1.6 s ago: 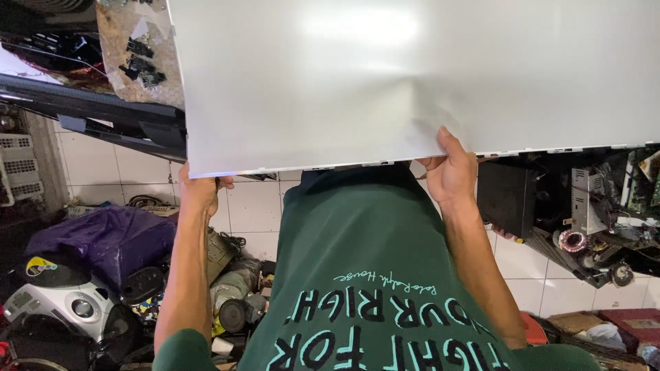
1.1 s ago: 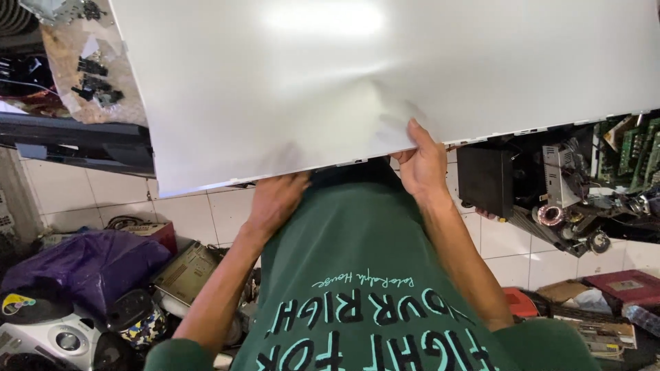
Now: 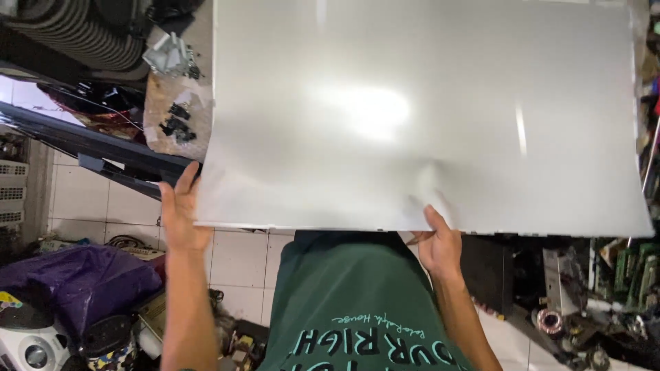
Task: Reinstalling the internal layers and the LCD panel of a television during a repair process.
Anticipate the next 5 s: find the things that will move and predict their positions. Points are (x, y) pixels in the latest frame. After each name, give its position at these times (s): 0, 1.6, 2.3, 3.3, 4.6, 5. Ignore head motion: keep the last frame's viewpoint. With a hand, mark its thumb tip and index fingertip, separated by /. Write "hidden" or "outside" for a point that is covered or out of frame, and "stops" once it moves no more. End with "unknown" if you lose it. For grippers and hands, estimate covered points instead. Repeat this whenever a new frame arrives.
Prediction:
translucent white diffuser sheet: (423, 108) (410, 101) (399, 101) (411, 115) (409, 114) (402, 115)
left hand: (167, 181)/(199, 162) (229, 142)/(232, 77) (176, 86)/(191, 77) (214, 92)/(201, 84) (219, 92)/(200, 75) (213, 93)/(197, 77)
right hand: (426, 213)/(426, 205) (452, 205)/(460, 210) (447, 204)/(447, 205) (655, 153)/(656, 153) (634, 137)/(632, 137) (633, 137)/(635, 139)

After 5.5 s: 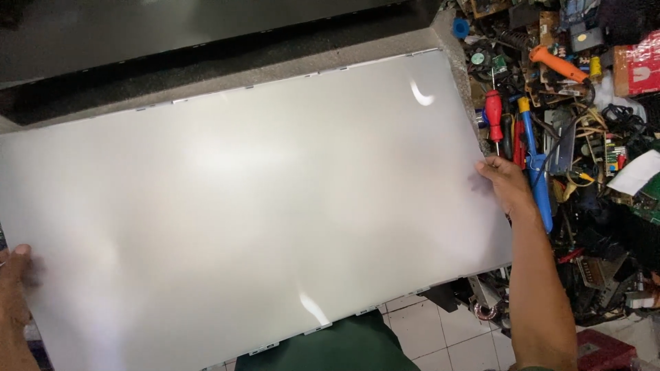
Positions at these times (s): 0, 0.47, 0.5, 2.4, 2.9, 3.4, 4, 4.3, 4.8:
translucent white diffuser sheet: (258, 214) (258, 207) (259, 207) (273, 196) (255, 218) (268, 217) (268, 217) (268, 213) (269, 209)
left hand: (28, 245)/(15, 243) (26, 232)/(34, 240) (25, 232)/(34, 239) unknown
right hand: (477, 163)/(480, 166) (474, 155)/(480, 161) (473, 155)/(479, 161) (548, 189)/(557, 183) (540, 179)/(558, 178) (487, 152)/(486, 149) (488, 149)/(491, 145) (480, 155)/(480, 151) (478, 154)/(479, 150)

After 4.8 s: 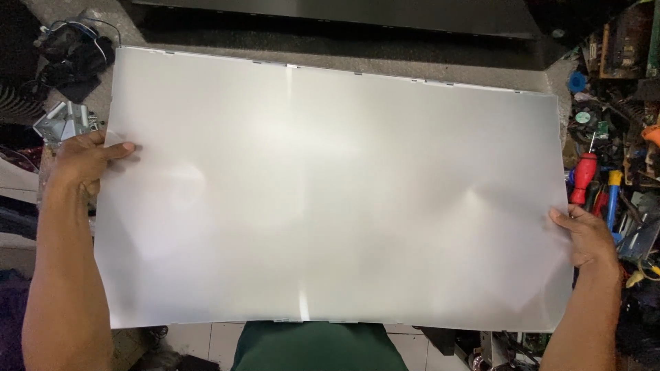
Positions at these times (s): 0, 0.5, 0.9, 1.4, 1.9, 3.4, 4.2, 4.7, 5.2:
translucent white diffuser sheet: (335, 193) (338, 193) (339, 191) (333, 192) (330, 195) (325, 187) (340, 184) (350, 179) (345, 185)
left hand: (133, 145)/(130, 143) (135, 146)/(129, 145) (139, 147)/(128, 143) (137, 146)/(126, 143) (142, 149)/(111, 126) (412, 106)/(401, 84) (519, 143)/(515, 111) (510, 138)/(487, 101) (534, 132)/(525, 100)
right hand: (551, 210)/(553, 207) (549, 211)/(553, 208) (550, 211)/(553, 209) (547, 211)/(553, 205) (543, 211)/(544, 207) (534, 197)/(540, 201) (541, 199)/(545, 204) stops

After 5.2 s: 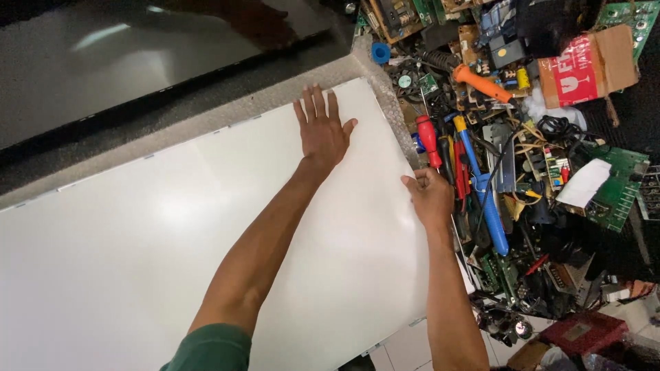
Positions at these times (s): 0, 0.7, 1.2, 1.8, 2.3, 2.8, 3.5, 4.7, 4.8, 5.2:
translucent white diffuser sheet: (201, 268) (194, 276) (192, 284) (195, 281) (195, 285) (200, 279) (204, 275) (179, 285) (170, 290) (163, 294)
left hand: (360, 120)/(339, 92) (416, 144)/(405, 112) (343, 139)/(337, 111) (354, 127)/(313, 104) (362, 135)/(355, 107) (88, 222)/(64, 193) (82, 222)/(46, 198) (241, 153)/(218, 134) stops
right hand: (405, 179)/(412, 180) (406, 180)/(413, 180) (406, 178)/(413, 178) (404, 179)/(410, 179) (408, 174)/(415, 174) (410, 169)/(417, 167) (411, 169)/(417, 167) (406, 169)/(415, 165) (405, 169)/(414, 166) (330, 138)/(340, 109)

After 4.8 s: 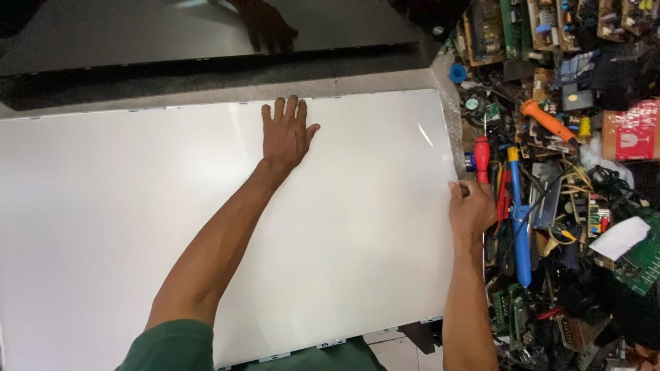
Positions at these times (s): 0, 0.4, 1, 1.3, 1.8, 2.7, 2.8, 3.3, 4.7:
translucent white diffuser sheet: (222, 227) (219, 226) (221, 224) (223, 223) (228, 220) (230, 221) (229, 223) (223, 228) (267, 216)
left hand: (317, 126)/(302, 105) (316, 124)/(302, 104) (315, 124)/(302, 104) (325, 127)/(309, 105) (330, 125)/(316, 103) (325, 128)/(311, 105) (323, 130)/(310, 107) (309, 134)/(298, 109) (63, 147)/(38, 122)
right hand: (453, 184)/(462, 184) (397, 135)/(412, 113) (393, 111)/(406, 93) (387, 114)/(399, 95) (404, 112)/(425, 96) (409, 158)/(434, 140) (407, 156)/(433, 137) (402, 121)/(427, 103) (293, 121)/(324, 99)

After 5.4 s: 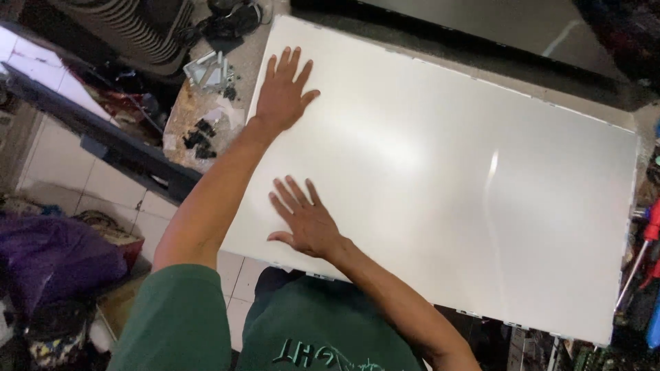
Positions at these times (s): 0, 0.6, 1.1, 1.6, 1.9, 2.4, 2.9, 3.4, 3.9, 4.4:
translucent white diffuser sheet: (433, 180) (436, 179) (434, 187) (433, 185) (425, 189) (427, 189) (428, 194) (424, 193) (429, 188) (438, 185)
left hand: (318, 94)/(312, 63) (221, 235)/(219, 214) (219, 238)/(222, 234) (285, 258)/(281, 253) (283, 258)/(280, 251) (246, 245)/(249, 254) (242, 256)/(242, 263) (347, 295)/(355, 282) (406, 312)/(426, 294) (414, 309)/(433, 292)
right hand: (276, 232)/(279, 191) (358, 209)/(380, 177) (389, 239)/(408, 208) (365, 275)/(378, 233) (367, 279)/(378, 239) (366, 280)/(380, 240) (404, 289)/(410, 260) (448, 327)/(460, 303) (471, 337)/(491, 327) (479, 331)/(506, 315)

